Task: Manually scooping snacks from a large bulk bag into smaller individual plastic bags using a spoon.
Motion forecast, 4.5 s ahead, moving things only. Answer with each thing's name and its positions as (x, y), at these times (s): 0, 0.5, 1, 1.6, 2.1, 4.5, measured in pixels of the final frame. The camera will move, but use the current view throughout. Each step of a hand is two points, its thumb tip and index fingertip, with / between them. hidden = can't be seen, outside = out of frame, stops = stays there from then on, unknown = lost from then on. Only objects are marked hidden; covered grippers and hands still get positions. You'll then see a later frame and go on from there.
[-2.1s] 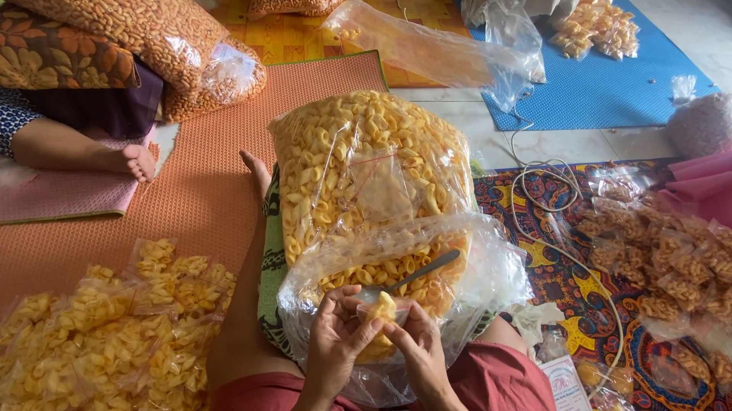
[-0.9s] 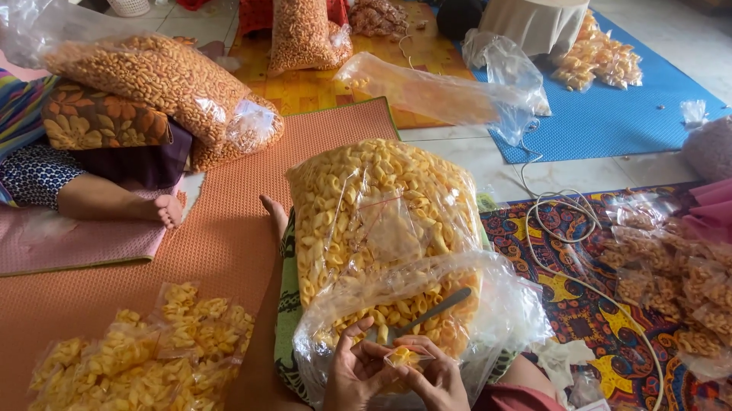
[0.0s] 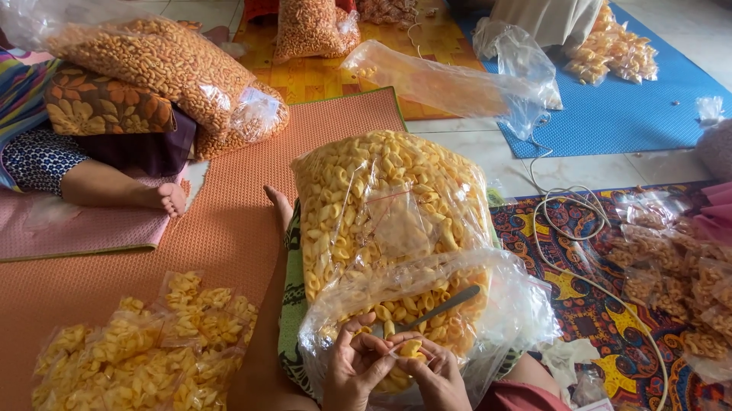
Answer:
small clear zip bag: (401, 361) (394, 356) (385, 354) (394, 362) (392, 362) (358, 404)
left hand: (391, 360)/(373, 317) (386, 354)/(372, 326) (371, 345)/(369, 325) (371, 351)/(378, 351) (370, 360)/(374, 362) outside
right hand: (401, 362)/(390, 344) (402, 352)/(396, 348) (409, 345)/(402, 328) (424, 345)/(422, 352) (406, 368)/(413, 367) (407, 385)/(398, 362)

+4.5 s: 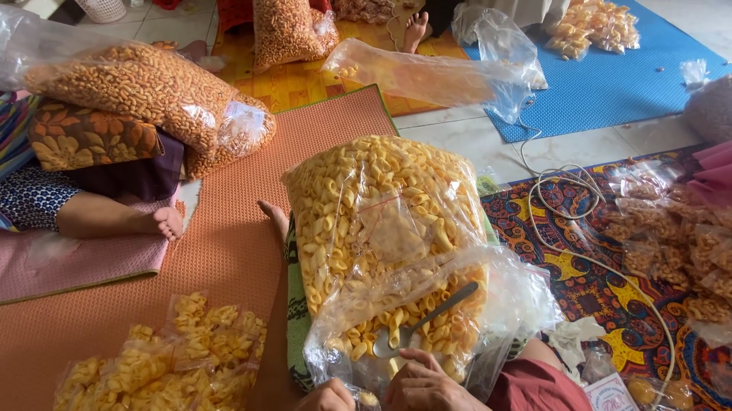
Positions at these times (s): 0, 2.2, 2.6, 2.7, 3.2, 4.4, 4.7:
small clear zip bag: (392, 228) (380, 233) (395, 213) (404, 224) (393, 277) (388, 388) (382, 404)
right hand: (413, 376)/(402, 354) (375, 211)/(373, 189) (403, 196)/(400, 193) (419, 213)/(417, 210) (410, 242)/(405, 234) (411, 398)/(403, 385) (418, 400)/(423, 398)

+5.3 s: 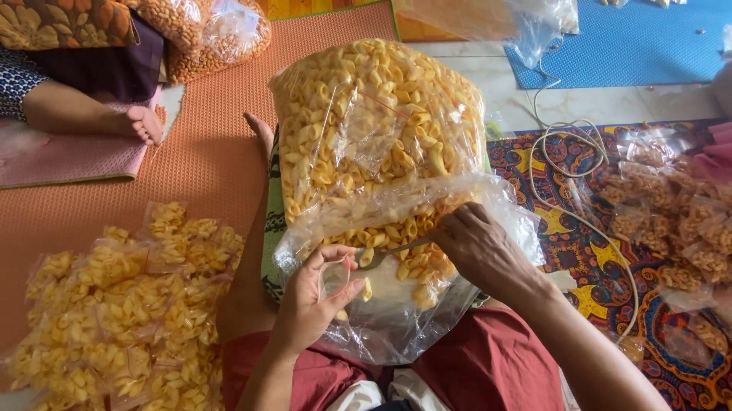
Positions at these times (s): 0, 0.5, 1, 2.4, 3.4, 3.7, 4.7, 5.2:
metal spoon: (403, 248) (422, 263) (442, 276) (447, 293) (427, 278) (430, 283) (441, 274) (407, 289)
small clear zip bag: (335, 281) (335, 277) (347, 283) (343, 255) (333, 275) (327, 275) (342, 266) (336, 262)
left hand: (361, 288)/(356, 257) (359, 282)/(351, 252) (369, 287)/(357, 254) (368, 263)/(359, 233) (363, 283)/(347, 243) (358, 283)/(342, 240) (372, 278)/(360, 243) (366, 274)/(351, 233)
right hand: (441, 243)/(433, 232) (450, 276)/(454, 262) (475, 289)/(480, 274) (500, 287)/(506, 256) (464, 292)/(475, 271) (461, 295)/(470, 274) (472, 288)/(475, 255) (443, 287)/(448, 262)

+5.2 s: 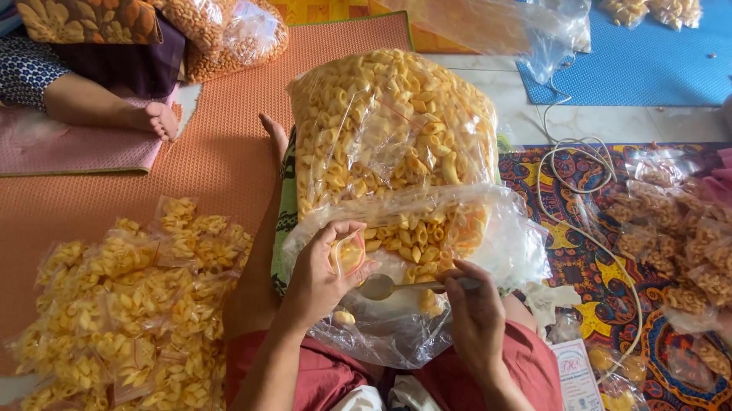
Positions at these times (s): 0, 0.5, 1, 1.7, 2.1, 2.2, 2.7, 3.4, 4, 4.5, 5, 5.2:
metal spoon: (416, 285) (419, 277) (459, 264) (414, 313) (403, 317) (409, 314) (423, 282) (467, 270) (429, 239) (404, 268) (445, 257) (456, 262)
small clear zip bag: (348, 256) (347, 260) (378, 260) (357, 252) (356, 251) (355, 251) (352, 257) (360, 264) (372, 260) (372, 269) (356, 265) (340, 271)
left hand: (376, 270)/(363, 229) (377, 273)/(363, 234) (402, 279)/(392, 241) (383, 267)/(374, 229) (382, 267)/(372, 230) (381, 267)/(372, 231) (379, 271)/(369, 236) (381, 276)/(369, 239) (398, 281)/(387, 236) (396, 287)/(392, 252) (370, 279)/(369, 225) (351, 277)/(357, 233)
right hand: (449, 287)/(456, 262) (456, 281)/(458, 263) (492, 278)/(499, 257) (447, 316)/(450, 288) (428, 324)/(428, 312) (439, 314)/(439, 300) (446, 296)/(453, 280) (516, 287)/(527, 271) (430, 242)/(425, 179) (414, 295)/(397, 268) (484, 284)/(488, 265) (482, 269)/(490, 242)

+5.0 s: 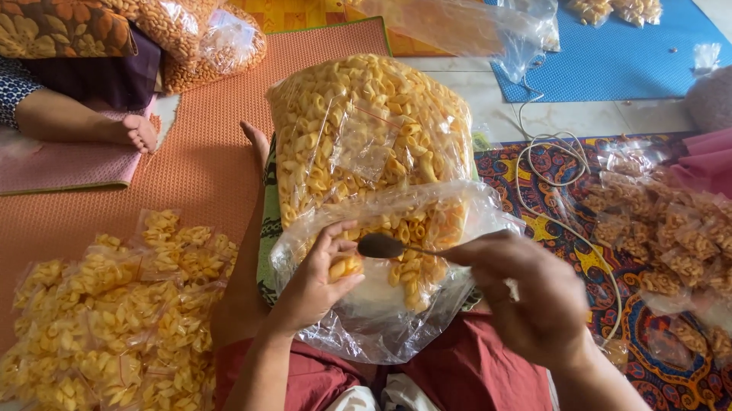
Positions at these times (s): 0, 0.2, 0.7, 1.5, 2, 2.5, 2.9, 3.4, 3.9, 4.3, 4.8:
metal spoon: (429, 252) (442, 257) (387, 268) (456, 269) (436, 279) (412, 272) (436, 276) (455, 252) (444, 232) (437, 213) (410, 210)
small clear zip bag: (345, 266) (329, 272) (307, 273) (355, 263) (337, 276) (347, 271) (338, 277) (349, 273) (357, 288) (367, 278) (368, 278)
left hand: (360, 279)/(357, 226) (341, 278)/(345, 234) (322, 282)/(322, 237) (358, 268)/(366, 232) (340, 294)/(332, 245) (343, 282)/(340, 247) (335, 292)/(329, 267) (356, 284)/(363, 268) (369, 281)/(376, 269) (375, 278)/(383, 261) (378, 283)/(383, 265)
right hand: (468, 276)/(470, 257) (467, 264)/(474, 237) (418, 274)/(418, 258) (508, 282)/(509, 271) (474, 294)/(478, 278) (429, 286)/(432, 273) (476, 288)/(476, 277) (517, 257)/(517, 236) (489, 217)/(483, 198) (457, 201)/(447, 172) (430, 210)/(422, 182)

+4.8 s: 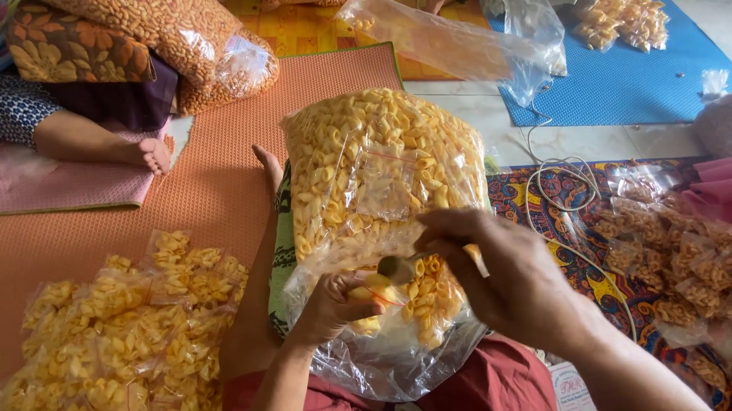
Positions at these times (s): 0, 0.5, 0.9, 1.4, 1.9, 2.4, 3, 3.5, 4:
metal spoon: (419, 256) (407, 268) (426, 267) (461, 269) (405, 287) stops
small clear zip bag: (373, 306) (371, 306) (366, 308) (358, 303) (370, 318) (395, 331) (401, 342) (389, 348) (383, 354)
left hand: (383, 311)/(388, 292) (378, 310)/(377, 305) (375, 307)/(374, 303) (353, 289)/(366, 278) (379, 306)/(375, 303) (391, 333)/(385, 309) (395, 347)/(386, 317) (392, 356)/(385, 310) (394, 368)/(388, 315)
right hand: (438, 248)/(429, 221) (443, 276)/(427, 260) (455, 279)/(440, 263) (499, 267)/(506, 249) (398, 319)/(407, 294) (408, 327)/(413, 331) (412, 339)/(419, 340) (405, 351)/(411, 351) (398, 360)/(407, 357)

